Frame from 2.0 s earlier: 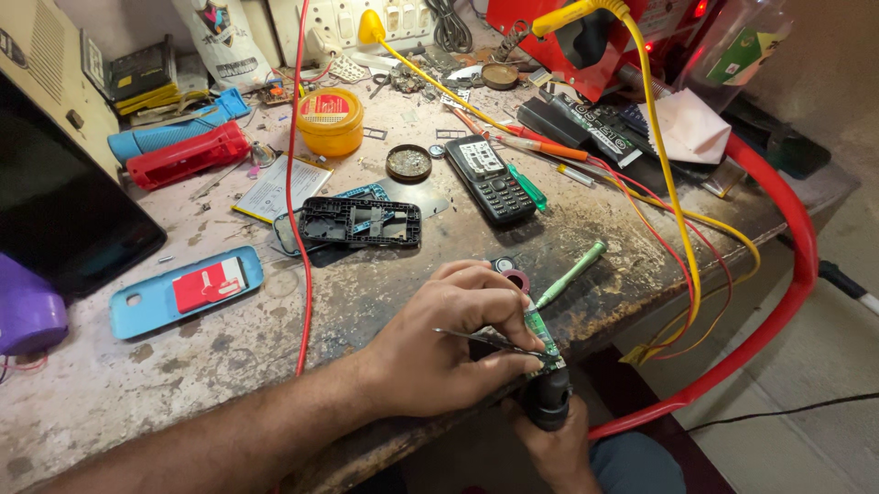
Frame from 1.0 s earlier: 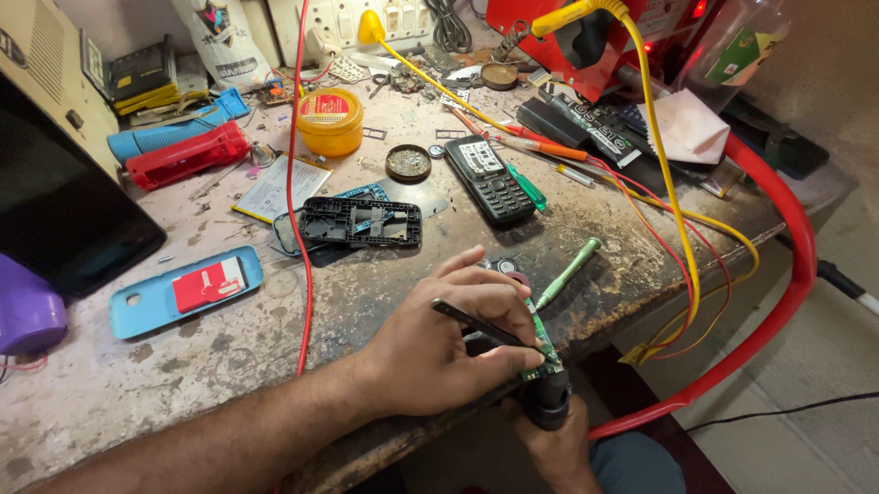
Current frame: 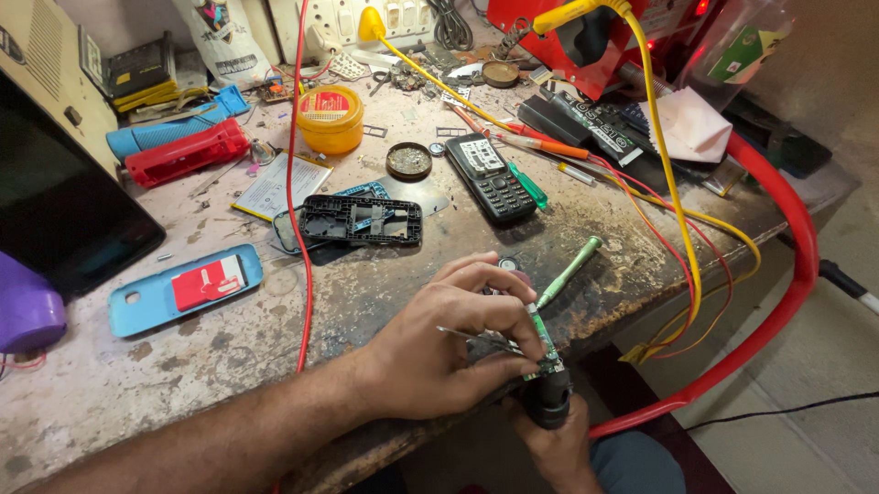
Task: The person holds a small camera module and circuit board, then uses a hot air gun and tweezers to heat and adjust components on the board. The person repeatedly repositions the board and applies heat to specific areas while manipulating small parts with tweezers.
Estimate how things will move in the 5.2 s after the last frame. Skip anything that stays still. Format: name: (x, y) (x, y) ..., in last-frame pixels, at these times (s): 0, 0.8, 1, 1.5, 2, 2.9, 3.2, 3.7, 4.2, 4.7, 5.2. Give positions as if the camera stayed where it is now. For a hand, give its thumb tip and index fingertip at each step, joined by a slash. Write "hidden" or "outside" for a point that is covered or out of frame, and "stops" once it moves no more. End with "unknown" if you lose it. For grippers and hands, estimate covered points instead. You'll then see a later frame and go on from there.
black metal tweezers: (492, 343) (483, 352) (476, 357) (481, 352) (482, 349) (481, 344) (484, 346) (465, 314) (449, 296) (461, 303) (455, 309)
left hand: (522, 372)/(530, 357) (509, 358)/(527, 337) (516, 353)/(531, 337) (522, 354)/(534, 339) (522, 351)/(534, 338) (528, 343)/(534, 328) (534, 347)/(538, 332) (518, 297)/(519, 293) (454, 259)/(486, 246) (463, 268)/(490, 252) (514, 296)/(507, 290)

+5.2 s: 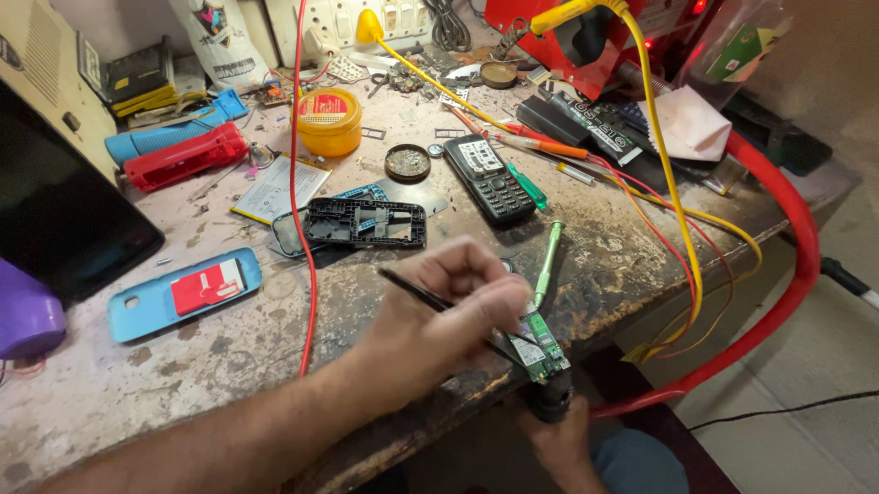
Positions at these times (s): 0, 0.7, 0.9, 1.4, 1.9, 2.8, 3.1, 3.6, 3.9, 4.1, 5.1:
black metal tweezers: (453, 314) (491, 309) (488, 307) (488, 299) (485, 301) (490, 300) stops
left hand: (513, 301)/(506, 295) (523, 334)/(519, 304) (525, 343)/(525, 301) (520, 320)/(508, 297) (519, 329)/(507, 306) (521, 327)/(511, 301) (520, 323)/(509, 300) (519, 320)/(508, 296) (522, 324)/(513, 298) stops
right hand: (514, 404)/(516, 392) (505, 388)/(522, 358) (507, 388)/(521, 361) (507, 389)/(522, 358) (515, 396)/(527, 361) stops

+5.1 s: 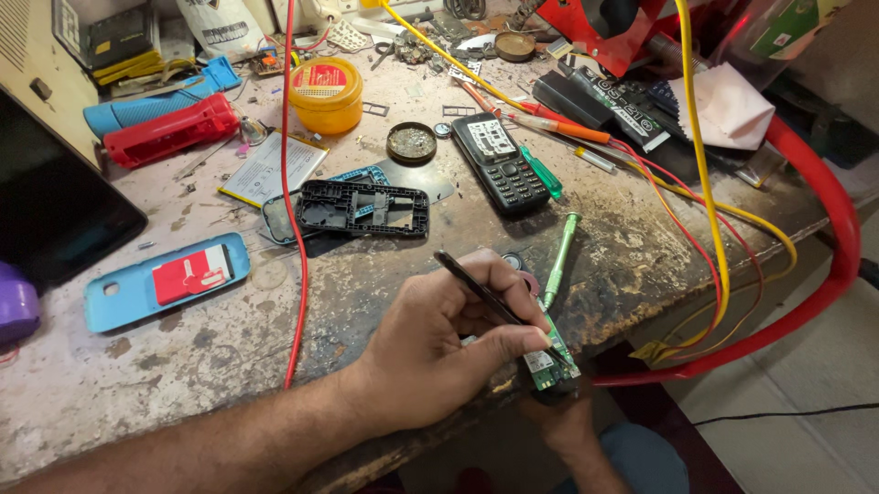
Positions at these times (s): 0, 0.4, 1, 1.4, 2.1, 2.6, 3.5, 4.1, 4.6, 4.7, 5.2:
black metal tweezers: (501, 307) (502, 310) (502, 311) (502, 314) (504, 323) (509, 345) (511, 362) (513, 368) (511, 368) stops
left hand: (536, 342)/(521, 311) (537, 345)/(524, 315) (538, 344)/(527, 314) (536, 345)/(526, 315) (538, 356)/(529, 332) (547, 369)/(526, 352) (554, 380)/(524, 370) (551, 382)/(525, 374) (553, 383)/(526, 372) (552, 383)/(528, 372) (559, 385)/(538, 365)

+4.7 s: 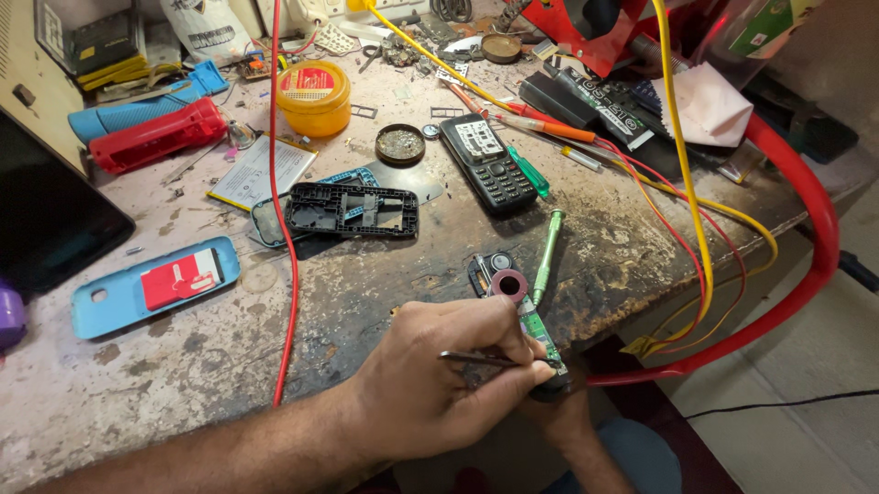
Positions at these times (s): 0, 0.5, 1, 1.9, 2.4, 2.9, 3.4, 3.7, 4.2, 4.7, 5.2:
black metal tweezers: (499, 360) (494, 355) (500, 354) (496, 351) (498, 351) (505, 344) (504, 344) (507, 342) (505, 346) (506, 340) (507, 339)
left hand: (537, 374)/(514, 364) (544, 376)/(523, 357) (546, 377)/(527, 354) (544, 378)/(519, 352) (545, 380)/(516, 351) (540, 382)/(520, 340) stops

